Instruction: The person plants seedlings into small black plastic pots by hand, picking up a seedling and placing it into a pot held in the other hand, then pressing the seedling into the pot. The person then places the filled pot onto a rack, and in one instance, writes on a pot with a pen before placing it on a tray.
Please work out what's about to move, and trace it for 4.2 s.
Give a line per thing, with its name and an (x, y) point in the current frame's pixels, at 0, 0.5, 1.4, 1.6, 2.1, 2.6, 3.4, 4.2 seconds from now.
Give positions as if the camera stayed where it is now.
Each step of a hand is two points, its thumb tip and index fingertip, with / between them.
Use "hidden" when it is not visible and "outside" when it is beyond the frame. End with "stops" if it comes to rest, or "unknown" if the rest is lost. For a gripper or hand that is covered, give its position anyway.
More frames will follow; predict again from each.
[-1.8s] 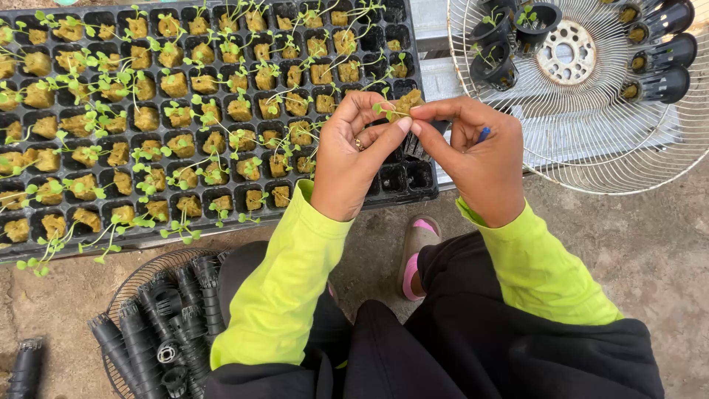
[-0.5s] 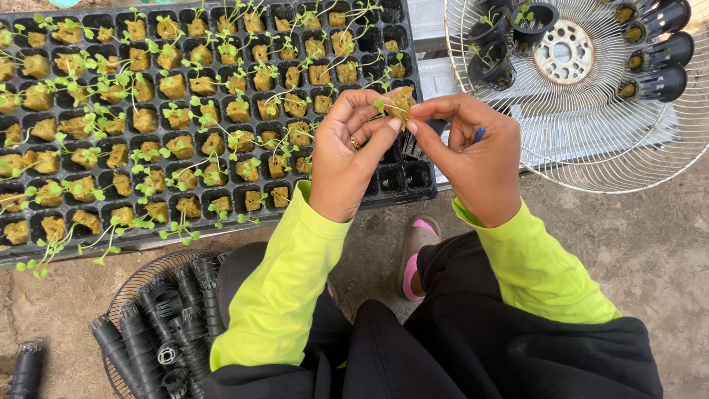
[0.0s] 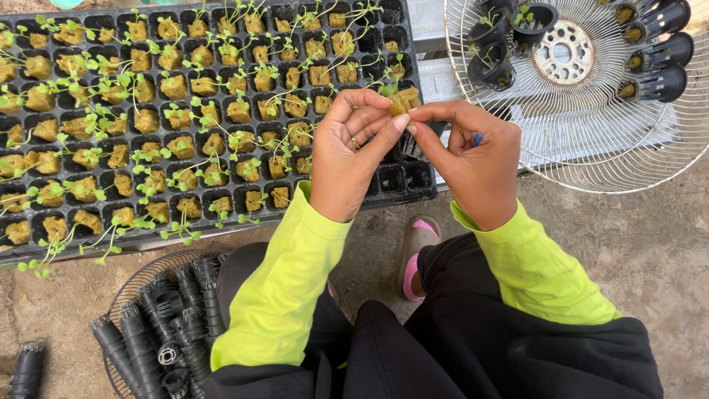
seedling in yellow-brown rockwool plug: (403, 102) (405, 101) (398, 104) (399, 105) (401, 107) (411, 105) (411, 106) (419, 99)
blue pen-like tool: (477, 139) (479, 133) (483, 140) (485, 130) (490, 126) (495, 120) (500, 124) (499, 112)
left hand: (401, 125)/(383, 105) (396, 120)/(384, 106) (391, 117)/(390, 87) (393, 117)/(386, 91) (398, 118)/(385, 92) (398, 117)/(397, 101) (407, 125)/(399, 99) (412, 115)/(402, 94)
right hand: (413, 129)/(418, 112) (426, 126)/(417, 117) (429, 121)/(428, 105) (421, 125)/(418, 101) (417, 128)/(420, 102) (424, 118)/(428, 101) (426, 121)/(423, 100) (441, 104)/(425, 91)

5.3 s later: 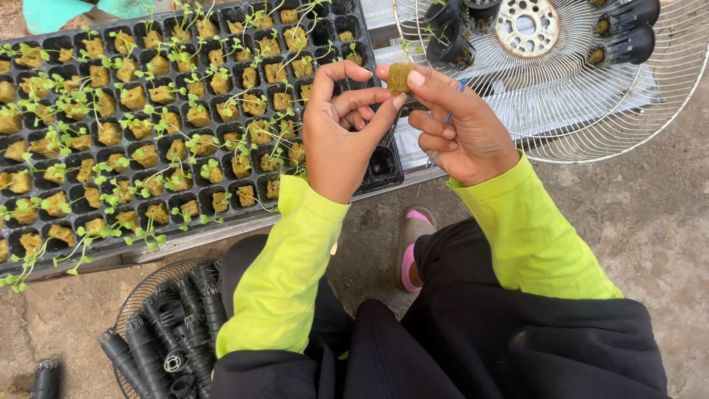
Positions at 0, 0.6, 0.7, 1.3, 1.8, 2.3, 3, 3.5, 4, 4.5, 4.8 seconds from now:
seedling in yellow-brown rockwool plug: (400, 78) (417, 61) (422, 57) (442, 60) (432, 86) (405, 114) (400, 120) stops
black slotted plastic net pot: (382, 133) (382, 133) (382, 133) (373, 90) (346, 94) (348, 98) (350, 100) (351, 99) (353, 101) stops
blue pen-like tool: (458, 94) (473, 87) (480, 81) (517, 78) (514, 113) (477, 149) (465, 153) (463, 153) (460, 152) (454, 148) (455, 147)
left hand: (399, 101)/(366, 78) (396, 119)/(380, 95) (355, 99)/(345, 85) (397, 114)/(372, 103) (328, 95)/(318, 42) (331, 99)/(324, 50) (337, 100)/(326, 54) (338, 102)/(327, 53) (340, 103)/(329, 56) (348, 108)/(333, 56) (353, 109)/(338, 55)
right hand: (420, 81)/(389, 69) (439, 68)/(411, 54) (445, 62)/(418, 51) (462, 67)/(462, 45) (441, 101)/(455, 88) (413, 133)/(421, 114) (408, 135)/(410, 116) (405, 138)/(408, 117) (402, 137)/(397, 110) (402, 133)/(395, 109) (404, 134)/(401, 103)

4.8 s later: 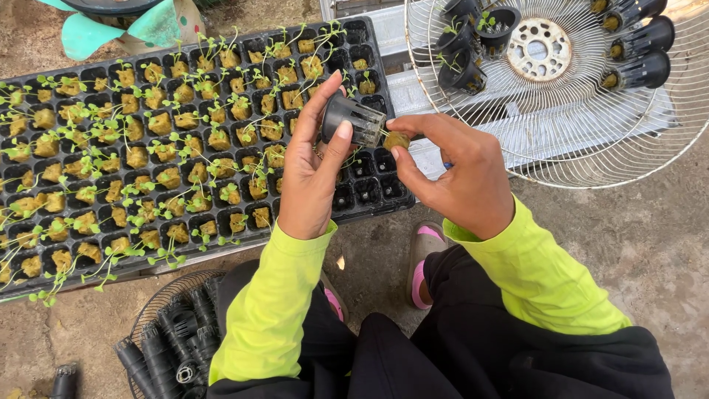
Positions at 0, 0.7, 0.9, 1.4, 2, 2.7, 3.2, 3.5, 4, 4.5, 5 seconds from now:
seedling in yellow-brown rockwool plug: (397, 141) (394, 135) (393, 137) (392, 134) (391, 130) (393, 129) (390, 126) (398, 128) (406, 126) stops
black slotted plastic net pot: (353, 122) (357, 125) (358, 125) (358, 124) (361, 124) (359, 127) (359, 123) (360, 125) (369, 129) (371, 131) (372, 134)
left hand: (348, 129)/(334, 78) (355, 132)/(341, 83) (356, 133)/(342, 84) (357, 132)/(343, 85) (359, 131)/(344, 84) (365, 137)/(346, 86) (365, 132)/(346, 88) (366, 131)/(351, 90) (382, 147)/(362, 94) (383, 146)/(372, 109) (387, 157)/(373, 110)
right hand: (398, 152)/(394, 123) (398, 146)/(397, 126) (396, 150)/(394, 127) (397, 147)/(398, 126) (400, 138)/(400, 125) (399, 138)/(396, 120) (400, 137)/(396, 120) (404, 143)/(395, 118) (414, 139)/(406, 115) stops

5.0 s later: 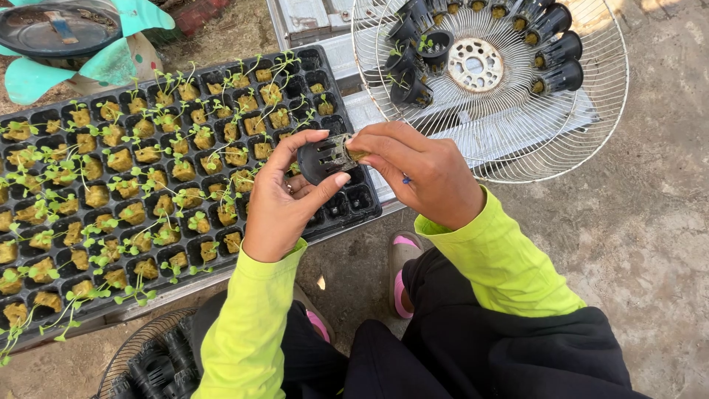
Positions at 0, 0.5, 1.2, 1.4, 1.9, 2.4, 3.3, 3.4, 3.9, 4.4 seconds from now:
seedling in yellow-brown rockwool plug: (357, 151) (356, 155) (354, 160) (354, 160) (355, 161) (355, 158) (357, 160) (359, 159) (356, 166) (353, 163)
black slotted plastic net pot: (327, 158) (327, 160) (323, 165) (324, 168) (326, 171) stops
left hand: (343, 179)/(325, 137) (344, 179)/(327, 139) (341, 187)/(323, 141) (344, 192)/(327, 145) (346, 194)/(329, 150) (346, 190)/(330, 148) (348, 188)/(331, 147) (350, 189)/(333, 149) (344, 196)/(336, 156) (341, 190)/(329, 153)
right hand: (365, 160)/(356, 142) (365, 164)/(352, 148) (369, 171)/(350, 154) (368, 170)/(354, 154) (364, 172)/(355, 154) (363, 171)/(352, 147) (365, 166)/(354, 151) (366, 164)/(355, 149) (368, 173)/(356, 159) (371, 172)/(350, 159)

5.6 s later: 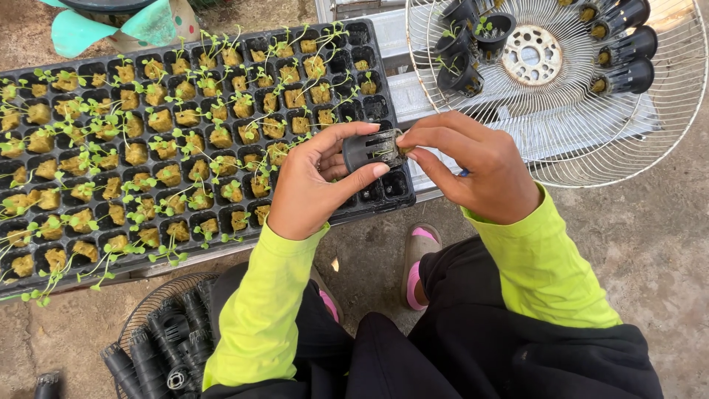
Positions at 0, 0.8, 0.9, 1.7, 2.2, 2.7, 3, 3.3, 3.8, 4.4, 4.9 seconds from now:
black slotted plastic net pot: (372, 151) (373, 148) (374, 148) (377, 148) (374, 147) (373, 148) (374, 145) (374, 146) (371, 143) (377, 143) (399, 162)
blue pen-like tool: (464, 173) (469, 156) (470, 150) (469, 149) (468, 155) (471, 153) (474, 148) (466, 155) (471, 151) (477, 135) (455, 128)
left hand: (383, 173)/(376, 129) (385, 170)/(371, 124) (386, 169)/(371, 124) (388, 167)/(374, 124) (387, 166)/(372, 121) (386, 166)/(373, 121) (385, 165)/(373, 120) (386, 166)/(374, 121) (383, 162)/(370, 119) (386, 166)/(375, 122) (394, 181)/(390, 134)
right hand: (415, 154)/(407, 139) (410, 151)/(409, 135) (410, 148)/(410, 128) (414, 147)/(413, 134) (411, 154)/(413, 131) (411, 149)/(414, 131) (412, 154)/(414, 130) (411, 157)/(412, 133) (409, 152)/(411, 137) (418, 141)/(416, 124) (425, 135)/(409, 128)

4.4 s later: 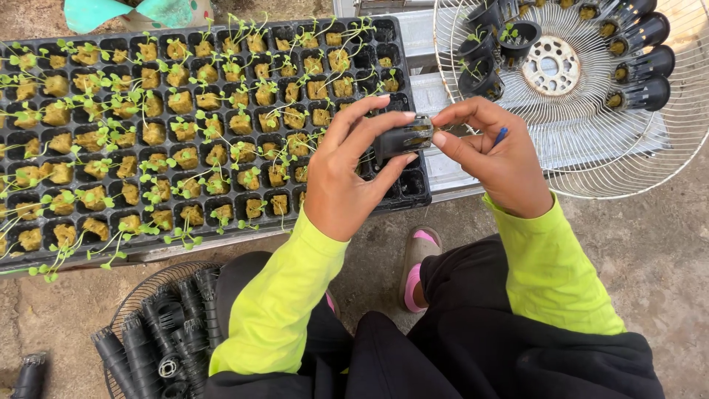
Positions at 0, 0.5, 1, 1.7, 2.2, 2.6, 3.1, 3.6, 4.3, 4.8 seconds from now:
seedling in yellow-brown rockwool plug: (429, 131) (425, 154) (421, 132) (418, 141) (417, 142) (417, 145) (400, 135) (404, 138) hidden hidden
black slotted plastic net pot: (403, 137) (420, 158) (388, 130) (384, 131) (384, 133) (385, 133) (393, 141) (407, 147) (591, 29) (531, 26)
blue pen-like tool: (500, 136) (474, 129) (484, 131) (482, 172) (475, 181) (471, 180) (472, 170) (468, 170) (666, 36) (579, 9)
left hand: (409, 161)/(404, 115) (416, 176)/(424, 127) (405, 154)/(376, 94) (388, 147)/(372, 95) (387, 146)/(376, 98) (386, 147)/(378, 99) (404, 161)/(376, 87) (406, 169)/(396, 113) (431, 173)/(442, 120) (430, 171)/(446, 124)
right hand: (440, 139)/(439, 122) (444, 134)/(428, 126) (445, 133)/(433, 124) (417, 156)/(429, 132) (416, 155)/(426, 136) (418, 154)/(424, 139) (416, 165)/(418, 111) (406, 179)/(417, 115) (602, 29)/(615, 13) (530, 29)/(546, 14)

